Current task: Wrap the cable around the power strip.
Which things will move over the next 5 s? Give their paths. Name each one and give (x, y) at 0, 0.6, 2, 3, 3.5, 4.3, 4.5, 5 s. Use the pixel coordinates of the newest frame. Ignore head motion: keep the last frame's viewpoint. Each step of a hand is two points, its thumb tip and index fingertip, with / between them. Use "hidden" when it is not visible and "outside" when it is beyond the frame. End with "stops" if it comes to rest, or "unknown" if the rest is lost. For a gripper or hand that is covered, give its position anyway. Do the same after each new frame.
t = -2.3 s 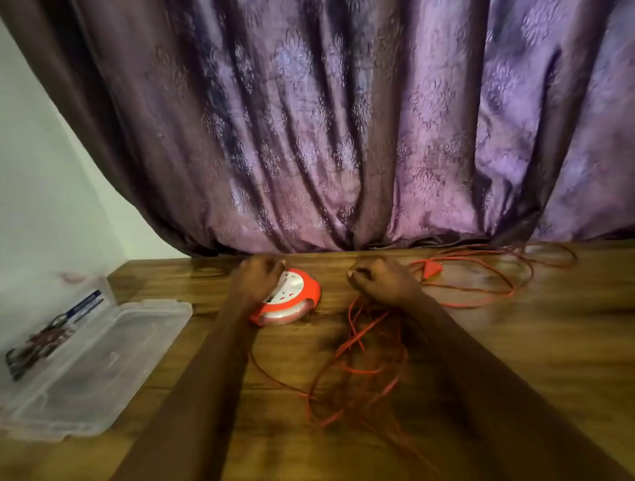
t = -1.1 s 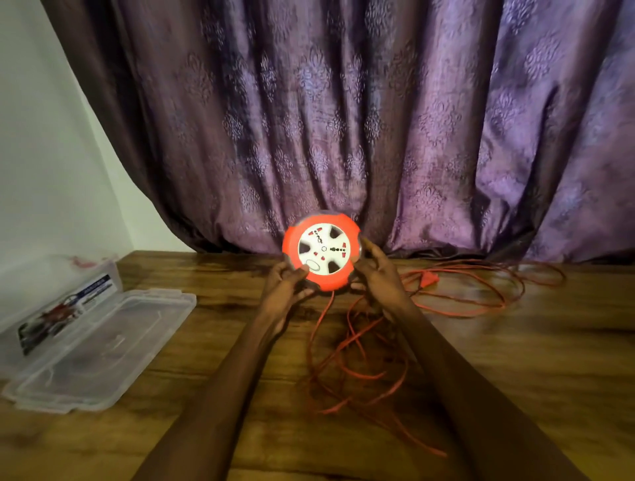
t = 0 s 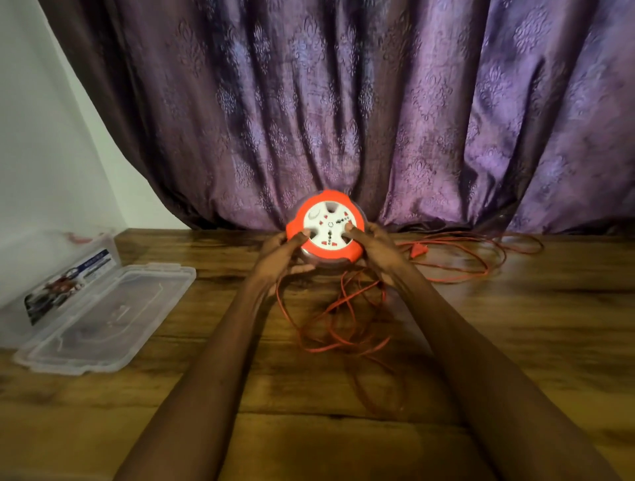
orange and white round power strip reel: (328, 228) (298, 226) (309, 223) (308, 230) (323, 218) (332, 224) (346, 219) (359, 209)
orange cable with plug: (357, 298) (368, 297) (422, 248) (422, 248) (422, 248) (422, 248) (443, 240) (441, 250)
left hand: (308, 234)/(313, 233) (278, 230)/(283, 231) (297, 234)/(294, 226) (284, 222)/(287, 229) (310, 231)/(300, 229) (273, 220)/(293, 224) (295, 229)/(307, 231) (298, 245)/(301, 242)
right hand: (344, 228)/(346, 229) (317, 367)/(306, 316) (323, 237)/(301, 219) (330, 241)/(307, 229) (316, 219)/(339, 204) (357, 214)/(363, 207) (371, 210)/(378, 198) (379, 212)/(394, 192)

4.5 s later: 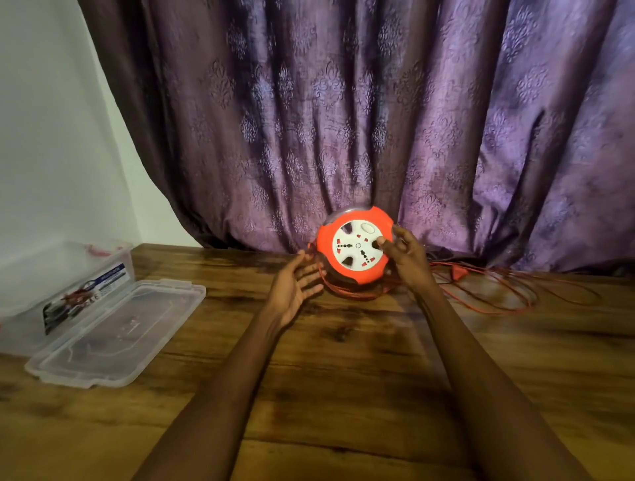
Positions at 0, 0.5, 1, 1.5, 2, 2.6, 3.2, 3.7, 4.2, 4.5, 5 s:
orange and white round power strip reel: (355, 247) (368, 239) (349, 248) (330, 260) (321, 250) (334, 249) (329, 257) (336, 251) (315, 257) (321, 252) (332, 246)
left hand: (305, 255)/(317, 257) (307, 270)/(311, 267) (302, 268)/(307, 259) (306, 253)/(307, 257) (303, 252)/(298, 252) (319, 265)/(309, 258) (307, 253)/(306, 257) (323, 264)/(312, 255) (292, 255)/(292, 258) (301, 254)/(299, 252) (322, 260)/(310, 254)
right hand: (379, 240)/(387, 229) (388, 243)/(402, 224) (375, 242)/(381, 232) (349, 247)/(358, 219) (328, 266)/(313, 244) (338, 238)/(337, 258) (343, 265)/(319, 260) (338, 238)/(335, 259) (339, 266)/(314, 259) (337, 265)/(315, 251) (331, 232)/(334, 254)

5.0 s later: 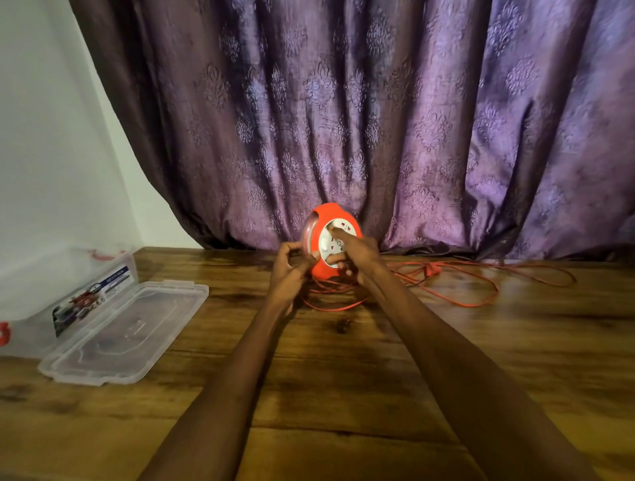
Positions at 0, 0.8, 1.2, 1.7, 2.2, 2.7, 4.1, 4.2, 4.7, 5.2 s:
orange and white round power strip reel: (330, 241) (305, 235) (299, 233) (300, 235) (300, 237) (296, 236) (319, 238) (316, 238) (325, 246) (329, 238)
orange cable with plug: (422, 278) (397, 282) (370, 289) (376, 282) (390, 281) (374, 281) (348, 298) stops
left hand: (321, 254)/(309, 249) (282, 244)/(280, 245) (275, 243)/(275, 244) (274, 241)/(275, 243) (269, 240)/(271, 240) (267, 240)/(269, 240) (299, 249)/(294, 244) (293, 247)/(292, 243) (303, 246)/(305, 247) (316, 249)/(309, 244)
right hand: (329, 228)/(332, 248) (319, 277)/(323, 269) (346, 265)/(353, 272) (360, 253)/(363, 265) (338, 253)/(331, 260) (351, 253)/(345, 254) (331, 227)/(335, 249) (332, 236)/(338, 241) (341, 253)/(316, 248) (320, 239)/(340, 224)

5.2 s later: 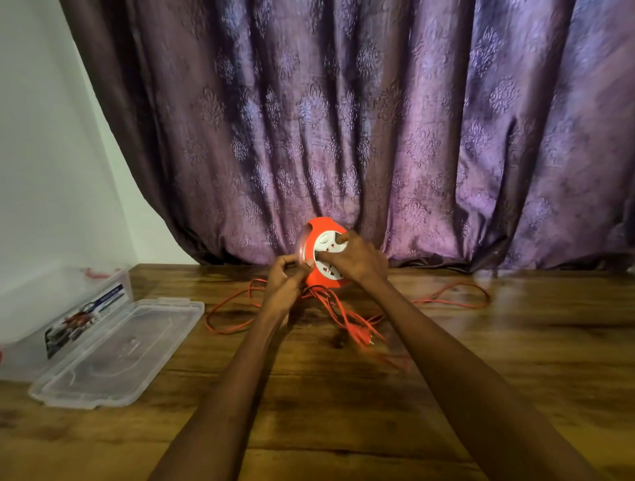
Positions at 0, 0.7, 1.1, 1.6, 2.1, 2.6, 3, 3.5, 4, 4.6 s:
orange and white round power strip reel: (324, 252) (300, 240) (293, 239) (300, 239) (301, 240) (297, 237) (294, 240) (304, 242) (307, 247) (294, 283)
orange cable with plug: (342, 312) (338, 303) (341, 291) (338, 310) (315, 298) (327, 308) (323, 308) (329, 314) (336, 316) (320, 338)
left hand: (312, 264)/(304, 259) (286, 254)/(279, 254) (281, 252)/(272, 252) (283, 253)/(276, 253) (285, 253)/(275, 253) (279, 252)/(273, 252) (279, 255)/(271, 254) (285, 256)/(279, 255) (290, 261)/(282, 260) (284, 290)/(281, 285)
right hand: (315, 254)/(335, 238) (327, 280)/(327, 288) (364, 254)/(358, 257) (337, 276)/(326, 297) (305, 317)/(293, 304) (335, 293)/(329, 282) (319, 282)/(322, 280) (320, 292)/(317, 297) (330, 284)/(321, 280) (320, 329)/(313, 323)

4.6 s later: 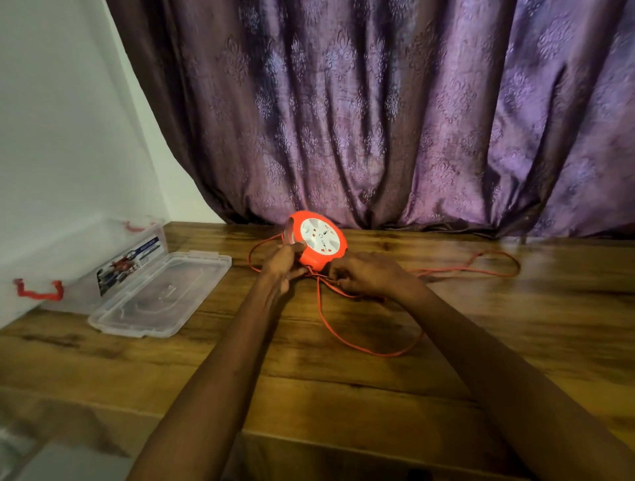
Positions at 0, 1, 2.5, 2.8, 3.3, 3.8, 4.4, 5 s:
orange and white round power strip reel: (316, 240) (315, 251) (356, 262) (355, 272) (346, 271) (340, 262) (331, 261) (299, 239)
orange cable with plug: (339, 291) (349, 291) (360, 295) (372, 305) (367, 308) (366, 308) (366, 305) (372, 281)
left hand: (306, 246)/(304, 242) (298, 250)/(293, 273) (316, 256)/(326, 253) (328, 234)/(332, 237) (322, 253)/(319, 259) (311, 243)/(290, 217) (307, 239)/(287, 223) (272, 243)/(275, 238)
right hand: (340, 283)/(334, 278) (340, 273)/(334, 269) (345, 229)/(357, 230) (373, 258)/(365, 247) (366, 252)/(360, 234) (316, 217)/(309, 218) (336, 216)/(344, 228) (387, 258)/(383, 265)

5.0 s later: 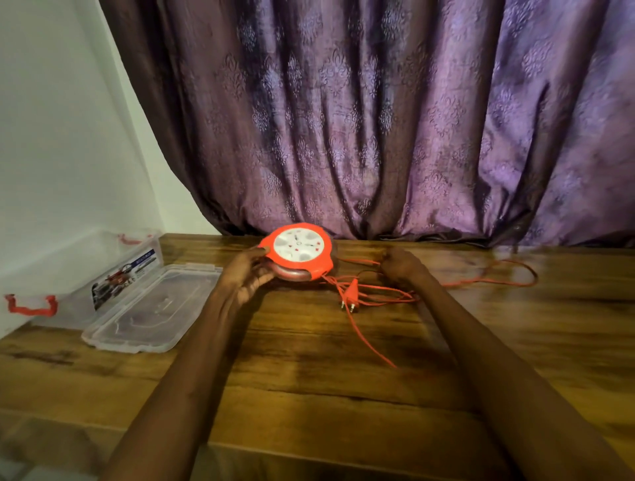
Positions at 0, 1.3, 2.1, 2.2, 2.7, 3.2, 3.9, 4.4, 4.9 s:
orange and white round power strip reel: (297, 251) (287, 234) (287, 231) (285, 232) (290, 236) (288, 233) (274, 225) (292, 231) (305, 234)
orange cable with plug: (369, 292) (381, 277) (396, 258) (394, 259) (397, 255) (392, 258) (378, 253) (386, 269) (448, 273)
left hand: (270, 254)/(273, 249) (262, 242)/(261, 234) (262, 242)/(261, 234) (260, 242)/(259, 234) (267, 246)/(263, 235) (266, 243)/(260, 233) (253, 242)/(249, 232) (270, 244)/(265, 232) (285, 242)/(276, 225)
right hand: (383, 269)/(380, 275) (349, 256)/(342, 256) (344, 269)/(335, 249) (348, 259)/(341, 245) (387, 217)/(383, 209) (387, 229)/(376, 213) (365, 231)/(363, 243) (368, 246)/(356, 242) (320, 249)/(296, 229)

